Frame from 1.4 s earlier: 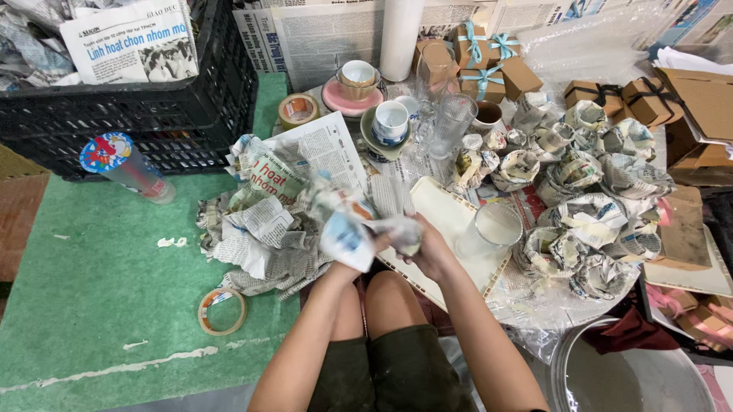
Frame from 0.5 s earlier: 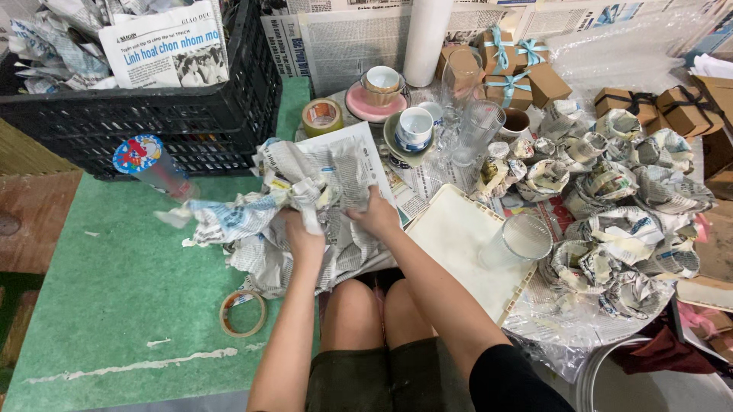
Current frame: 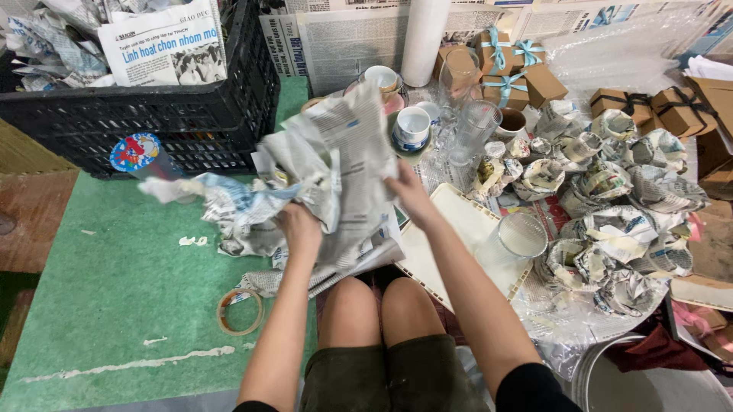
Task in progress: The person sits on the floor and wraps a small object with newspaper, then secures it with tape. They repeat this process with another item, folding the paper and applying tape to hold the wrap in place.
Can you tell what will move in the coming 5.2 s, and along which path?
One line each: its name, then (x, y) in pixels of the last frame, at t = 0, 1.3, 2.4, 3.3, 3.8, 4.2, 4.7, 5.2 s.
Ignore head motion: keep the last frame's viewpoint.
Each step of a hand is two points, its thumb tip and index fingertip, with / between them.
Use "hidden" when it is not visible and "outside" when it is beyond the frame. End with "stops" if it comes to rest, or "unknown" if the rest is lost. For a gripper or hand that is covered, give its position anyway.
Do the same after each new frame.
newspaper sheet: (344, 166) (459, 175) (468, 247) (453, 223) (456, 224) (479, 238) (476, 237) (465, 246)
short clear glass: (513, 241) (513, 241) (522, 222) hidden hidden hidden hidden hidden
crumpled newspaper with blue print: (235, 204) (264, 186) stops
crumpled newspaper with green picture: (286, 177) (335, 184) stops
left hand: (309, 211)/(289, 200) (383, 208)/(384, 207) (453, 286)/(436, 269) (438, 281)/(446, 257) (434, 275)/(453, 244) (451, 248)/(473, 233) (454, 244)/(477, 228) (450, 271)/(460, 233)
right hand: (387, 182)/(385, 165) (528, 246)/(595, 206) (504, 250)/(535, 212) (462, 251)/(461, 229) (470, 237)/(459, 232) (542, 244)/(536, 231) (460, 275)/(481, 240) (465, 279)/(475, 241)

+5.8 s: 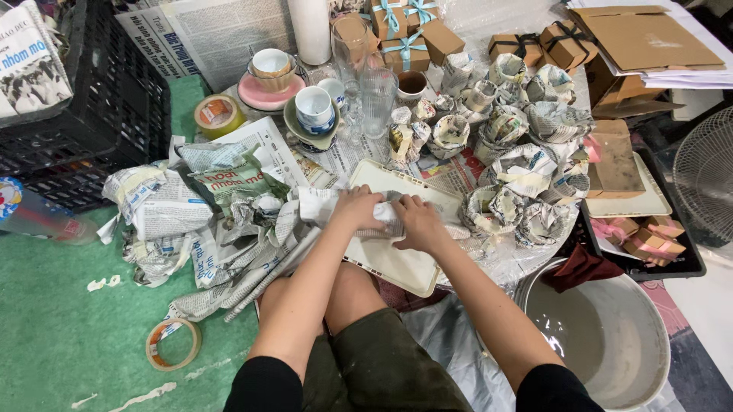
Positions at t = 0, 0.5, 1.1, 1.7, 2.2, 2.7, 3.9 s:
newspaper sheet: (384, 215) (383, 210) (383, 208) (375, 221) (386, 224) (390, 225) (396, 223)
left hand: (382, 230)/(382, 199) (378, 223)/(385, 199) (392, 227)/(379, 202) (365, 216)/(345, 209) (375, 212)/(367, 204) (375, 208)/(373, 208) (374, 214)/(374, 207)
right hand: (399, 246)/(396, 203) (398, 235)/(394, 198) (397, 228)/(391, 194) (393, 240)/(389, 204) (393, 243)/(388, 207) (386, 250)/(398, 201) (429, 213)/(430, 202)

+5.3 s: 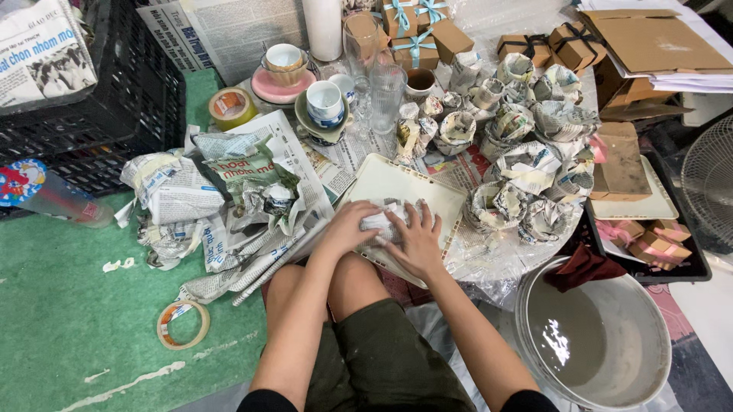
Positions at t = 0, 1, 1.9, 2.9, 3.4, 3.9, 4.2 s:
left hand: (379, 234)/(379, 210) (372, 224)/(368, 211) (381, 231)/(382, 211) (387, 234)/(387, 213) (382, 226)/(367, 197) (360, 216)/(342, 198) (376, 230)/(376, 197)
right hand: (383, 243)/(388, 212) (389, 229)/(390, 214) (395, 231)/(391, 211) (396, 248)/(394, 217) (408, 242)/(415, 207) (429, 222)/(458, 198) (421, 224)/(422, 207)

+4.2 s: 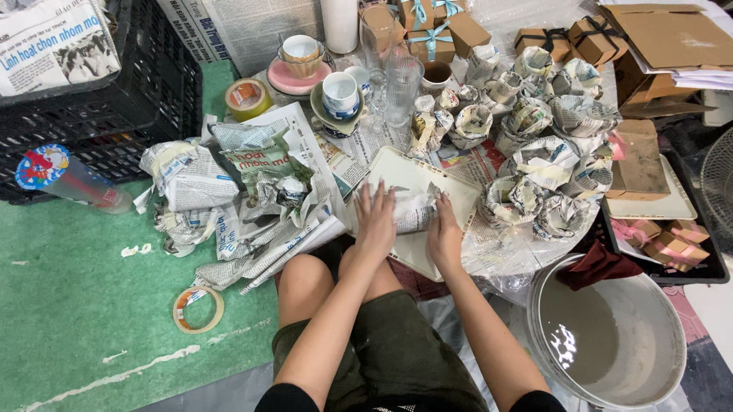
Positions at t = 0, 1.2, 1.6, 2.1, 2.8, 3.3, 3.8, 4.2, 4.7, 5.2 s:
masking tape roll: (198, 309) (190, 295) (184, 293) (299, 181) (402, 174) (392, 170) (422, 209) (450, 226) (450, 234) (448, 234)
newspaper sheet: (410, 211) (386, 210) (384, 209) (393, 212) (413, 208) (406, 208) (384, 220) stops
left hand: (390, 219)/(391, 186) (221, 282)/(201, 291) (208, 280)/(195, 284) (314, 207)/(296, 185) (404, 202)/(399, 187) (377, 178)/(380, 167) (406, 215)/(406, 198) (413, 248)/(420, 227) (417, 249)/(426, 231) (418, 250)/(424, 237)
right hand: (436, 214)/(438, 197) (404, 224)/(402, 203) (402, 223)/(402, 202) (404, 226)/(405, 206) (430, 222)/(438, 196) (440, 215)/(446, 199) (447, 214)/(424, 203) (442, 234)/(437, 214) (446, 232)/(439, 215) (440, 234)/(434, 218)

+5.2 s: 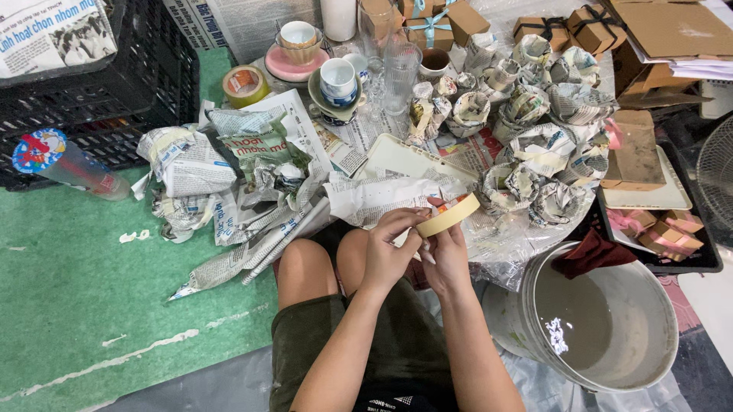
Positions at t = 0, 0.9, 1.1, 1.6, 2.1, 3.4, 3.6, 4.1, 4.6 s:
masking tape roll: (448, 215) (452, 218) (444, 214) (446, 216) (453, 217) (426, 212) (425, 215) (431, 218) (432, 217)
left hand: (418, 231)/(424, 219) (424, 236)/(426, 221) (409, 234)/(421, 220) (421, 238)/(424, 221) (398, 223)/(401, 213) (383, 207)/(397, 210) (388, 206)/(402, 215) (398, 217)/(403, 230) (391, 211)/(412, 215)
right hand: (439, 217)/(434, 203) (435, 219)/(435, 203) (433, 221)/(427, 206) (432, 224)/(425, 208) (438, 221)/(429, 210) (439, 218)/(432, 219) (440, 222)/(433, 210) (446, 221)/(439, 212) (447, 221)/(442, 228)

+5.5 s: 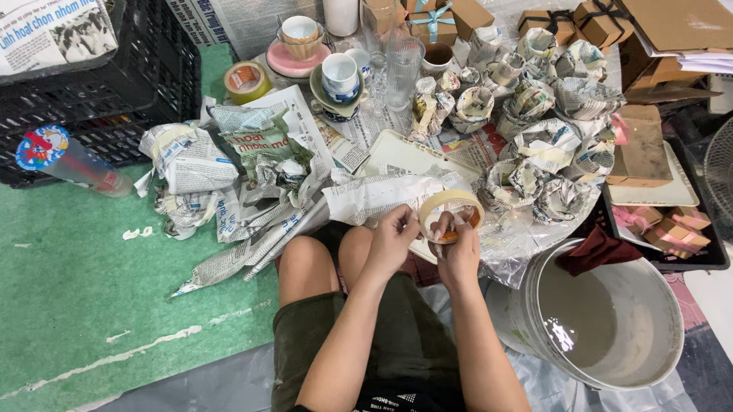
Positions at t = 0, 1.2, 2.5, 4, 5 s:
left hand: (418, 218)/(414, 229) (405, 219)/(399, 222) (423, 228)/(425, 225) (426, 212)/(422, 218) (430, 221)/(421, 201)
right hand: (459, 219)/(455, 221) (454, 218)/(449, 223) (465, 219)/(453, 225) (472, 217)/(468, 214) (439, 223)/(431, 229)

